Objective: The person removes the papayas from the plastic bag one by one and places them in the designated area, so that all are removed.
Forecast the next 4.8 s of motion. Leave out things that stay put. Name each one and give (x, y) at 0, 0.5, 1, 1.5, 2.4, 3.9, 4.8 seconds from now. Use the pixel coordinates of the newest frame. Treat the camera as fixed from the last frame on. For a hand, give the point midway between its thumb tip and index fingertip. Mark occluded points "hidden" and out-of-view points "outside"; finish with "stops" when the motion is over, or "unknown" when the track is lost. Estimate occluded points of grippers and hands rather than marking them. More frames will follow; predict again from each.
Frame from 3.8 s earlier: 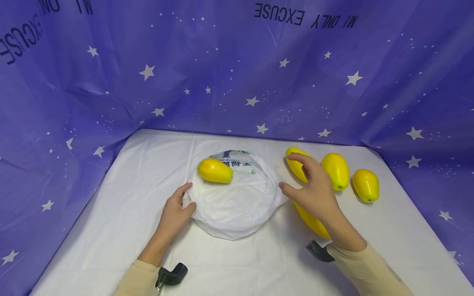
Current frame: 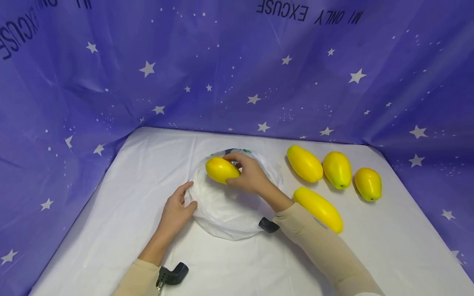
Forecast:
small yellow papaya: (223, 171) (234, 170) (251, 169) (269, 168) (295, 170) (339, 183) (352, 206)
right hand: (223, 170) (235, 170) (252, 169) (271, 170) (297, 172) (343, 184) (356, 204)

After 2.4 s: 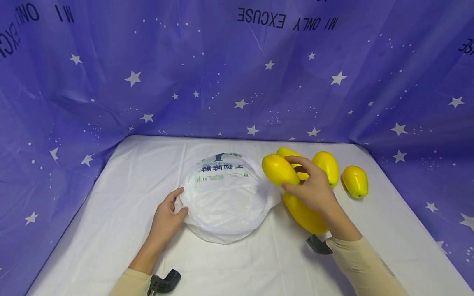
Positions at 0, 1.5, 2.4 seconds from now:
small yellow papaya: (281, 171) (325, 181) (338, 204)
right hand: (284, 172) (328, 182) (343, 201)

